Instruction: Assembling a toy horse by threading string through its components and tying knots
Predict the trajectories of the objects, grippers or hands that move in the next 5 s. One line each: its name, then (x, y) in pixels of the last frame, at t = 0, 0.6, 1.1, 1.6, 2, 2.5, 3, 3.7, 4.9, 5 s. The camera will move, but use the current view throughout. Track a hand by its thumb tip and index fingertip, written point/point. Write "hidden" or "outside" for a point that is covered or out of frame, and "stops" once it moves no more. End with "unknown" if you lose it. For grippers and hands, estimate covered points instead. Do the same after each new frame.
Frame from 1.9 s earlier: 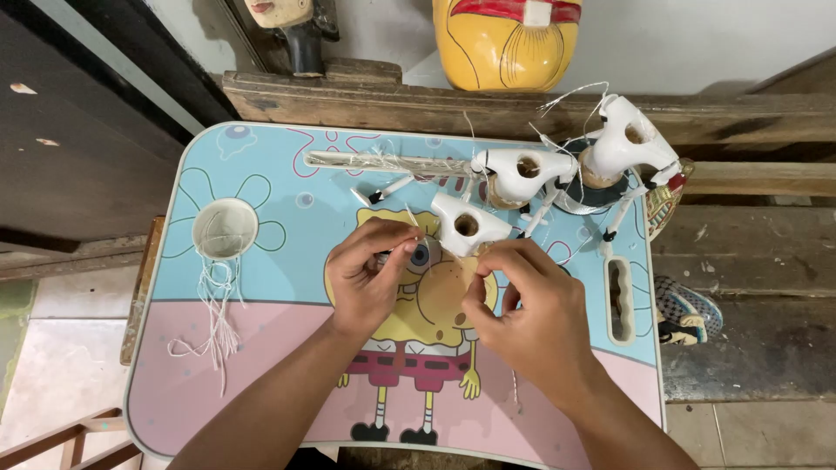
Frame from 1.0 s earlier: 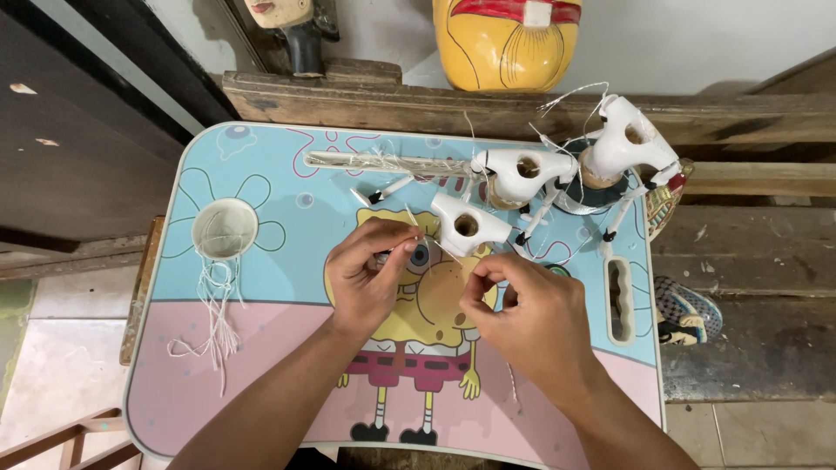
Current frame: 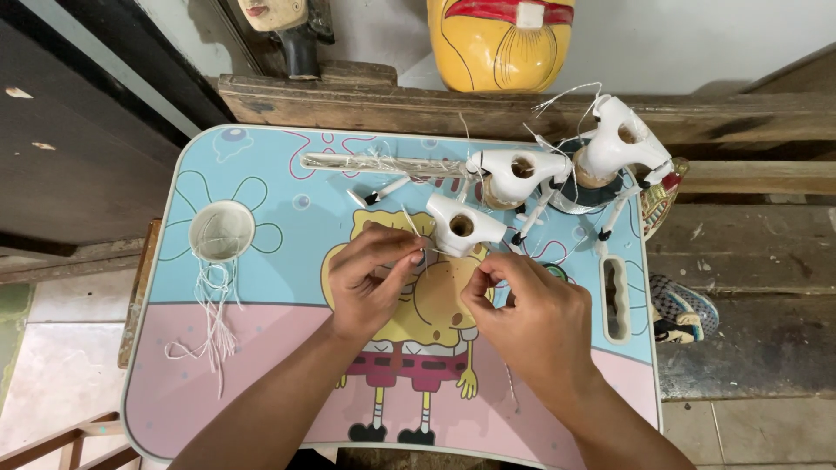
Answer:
left hand: (420, 249)/(423, 242) (405, 237)/(410, 232) (407, 239)/(407, 236) (408, 238)/(408, 233) (412, 240)/(413, 235) stops
right hand: (492, 272)/(486, 278) (489, 253)/(468, 244) (469, 271)/(470, 268) (452, 277)/(460, 287) (450, 278)/(457, 287) (452, 275)/(457, 284) (457, 274)/(460, 283) stops

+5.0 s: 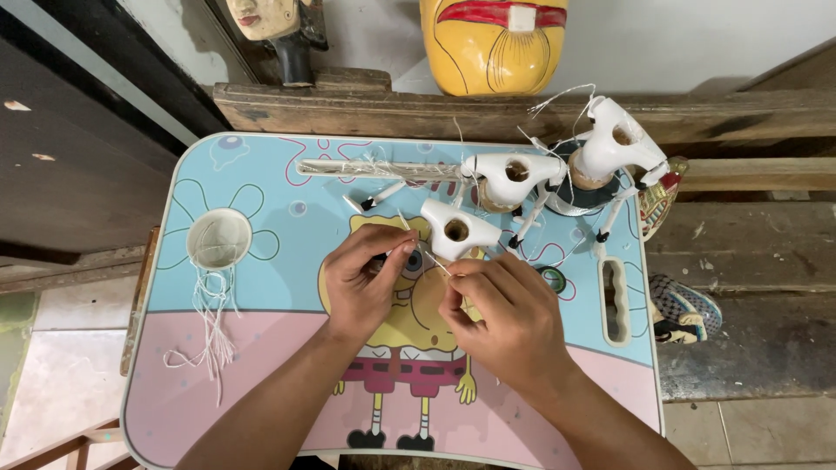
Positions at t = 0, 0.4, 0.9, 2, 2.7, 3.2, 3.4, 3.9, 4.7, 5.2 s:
left hand: (411, 245)/(411, 239) (410, 242)/(412, 231) (412, 243)/(414, 234) (385, 236)/(396, 231) (414, 263)/(421, 262) (419, 267)/(425, 263) (422, 268)/(428, 266) (422, 264)/(426, 267) (412, 245)/(416, 238) (420, 260)/(424, 254)
right hand: (455, 274)/(460, 289) (459, 272)/(449, 290) (461, 272)/(452, 289) (449, 275)/(455, 269) (428, 289)/(433, 275) (443, 280)/(443, 271) (439, 281)/(441, 267) (468, 278)/(450, 260) (467, 270)/(468, 274) (443, 281)/(450, 263)

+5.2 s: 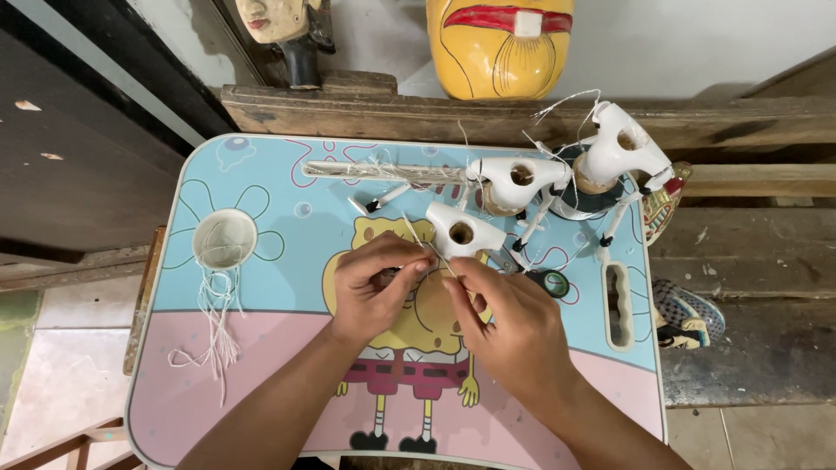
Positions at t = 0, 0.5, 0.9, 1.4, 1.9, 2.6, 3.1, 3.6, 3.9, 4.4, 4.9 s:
white string: (441, 260) (438, 267) (436, 277) (430, 269) (436, 269) (431, 270) (423, 275) (431, 270) (437, 272) (454, 260) (458, 277)
left hand: (425, 263)/(430, 257) (423, 267)/(429, 264) (428, 269)/(435, 270) (406, 251)/(414, 252) (410, 252)/(418, 251) (411, 254)/(419, 254) (410, 252)/(418, 251) (399, 236)/(410, 237) (403, 232)/(413, 228) (402, 230)/(410, 230) (411, 234)/(416, 241)
right hand: (449, 283)/(456, 266) (440, 303)/(451, 261) (460, 279)/(432, 257) (462, 282)/(448, 274) (452, 303)/(449, 300) (429, 306)/(433, 271) (415, 316)/(404, 301) (440, 296)/(439, 305) (439, 301)/(447, 310) (480, 273)/(482, 291) (490, 298)/(489, 316)

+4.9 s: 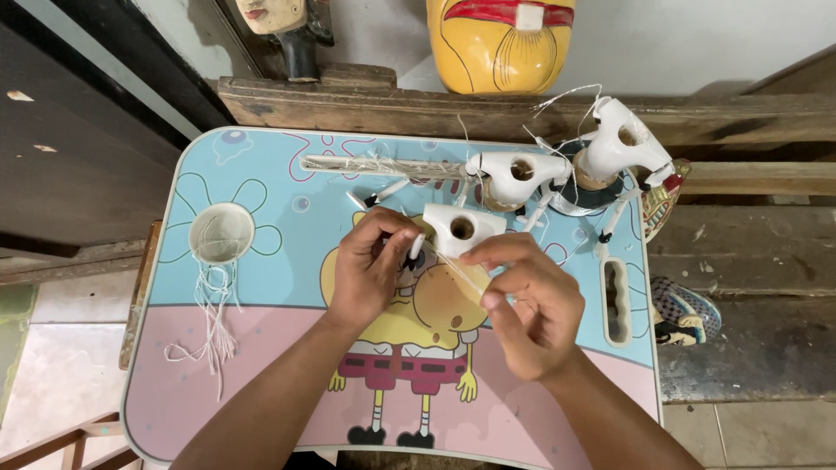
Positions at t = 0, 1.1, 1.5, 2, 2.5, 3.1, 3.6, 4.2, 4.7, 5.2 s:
white string: (457, 272) (455, 289) (451, 279) (436, 273) (434, 271) (436, 278) (435, 298) (444, 315) (450, 303) (463, 299)
white toy limb with black band and flat tip: (379, 196) (379, 196) (379, 196) (379, 196) (379, 196) (379, 196) (379, 196) (379, 196) (396, 188) (386, 203)
short white toy limb with black band: (415, 249) (433, 276) (434, 282) (436, 290) (436, 284) (436, 278) (441, 281) (450, 295) (455, 285) (455, 286)
left hand: (410, 228)/(415, 235) (426, 262)/(427, 270) (416, 256)/(422, 268) (405, 252)/(413, 266) (395, 244)/(404, 258) (407, 247)/(417, 259) (415, 252)/(423, 264) (372, 241)/(395, 234) (388, 236)/(384, 192) (374, 219)/(383, 204)
right hand: (489, 292)/(488, 310) (429, 298)/(437, 263) (430, 276)/(442, 271) (436, 279)/(451, 276) (439, 282)/(450, 279) (464, 282)/(456, 274) (453, 276)/(445, 266) (447, 271)/(439, 268) (455, 266)/(452, 262) (464, 264)/(457, 259)

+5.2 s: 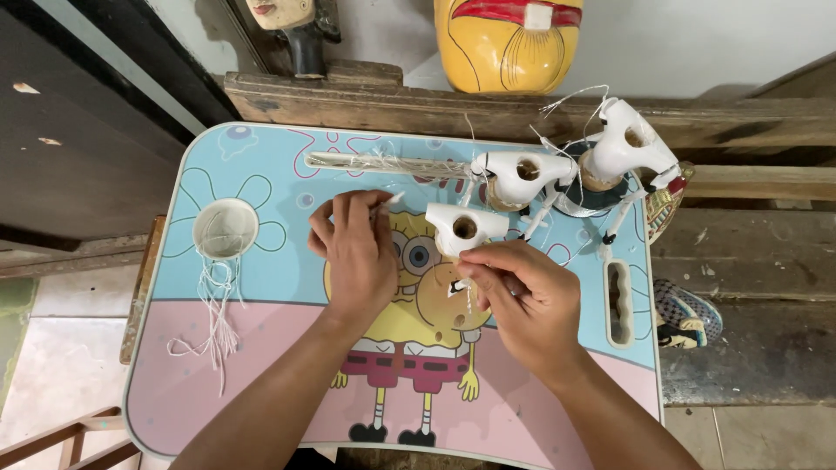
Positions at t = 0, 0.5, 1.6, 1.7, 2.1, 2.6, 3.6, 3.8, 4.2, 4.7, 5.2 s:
white string: (468, 298) (468, 294) (454, 266) (454, 265) (455, 266) (459, 266) (450, 298) (448, 301) (438, 305) (433, 265) (436, 263)
white toy limb with black band and flat tip: (391, 201) (398, 226) (421, 258) (421, 258) (425, 259) (429, 263) (433, 265) (432, 267) (431, 270) (428, 266) (434, 277)
left hand: (378, 217)/(388, 202) (384, 232)/(405, 209) (436, 259)/(440, 240) (437, 259)/(441, 240) (437, 260)/(442, 242) (440, 265)/(445, 248) (442, 266)/(448, 256) (448, 272)/(448, 258) (436, 268)/(439, 261) (403, 248)/(410, 251) (384, 246)/(393, 253)
right hand: (469, 262)/(462, 257) (477, 262)/(473, 253) (458, 268)/(460, 266) (461, 267)/(461, 267) (462, 266)/(464, 267) (464, 263)/(466, 264) (455, 268)/(456, 242) (450, 267)/(450, 252) (442, 274)/(443, 263) stops

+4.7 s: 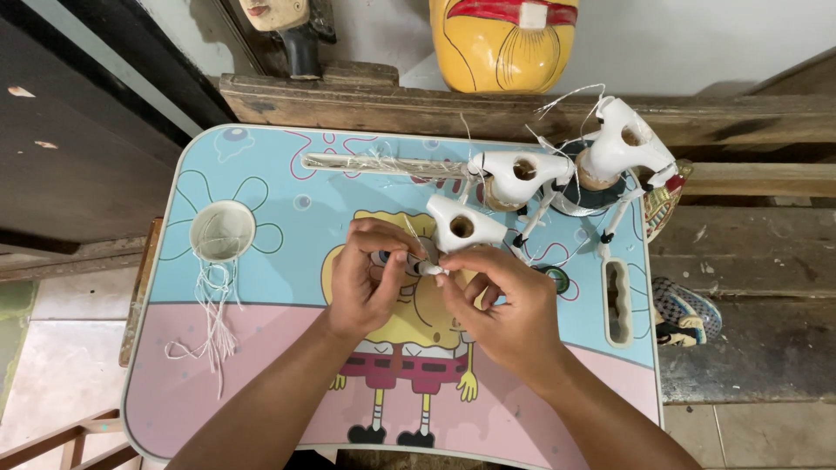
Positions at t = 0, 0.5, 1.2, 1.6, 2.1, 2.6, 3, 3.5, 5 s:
white toy limb with black band and flat tip: (426, 268) (432, 278) (443, 281) (446, 277) (435, 284) (433, 280) (432, 283) (426, 288) (435, 263)
left hand: (401, 249)/(407, 252) (382, 248)/(391, 254) (373, 245)/(384, 247) (395, 243)/(401, 242) (420, 257)/(425, 257) (430, 261)/(435, 258) (432, 266)/(434, 264) (427, 269)/(427, 269) (427, 258)/(425, 245)
right hand: (440, 274)/(444, 267) (444, 272)/(445, 262) (458, 269)/(455, 259) (468, 264)/(464, 254) (456, 267)/(451, 256) (457, 260)/(452, 252) (461, 272)/(447, 265) (451, 290)/(435, 259) (468, 270)/(453, 255)

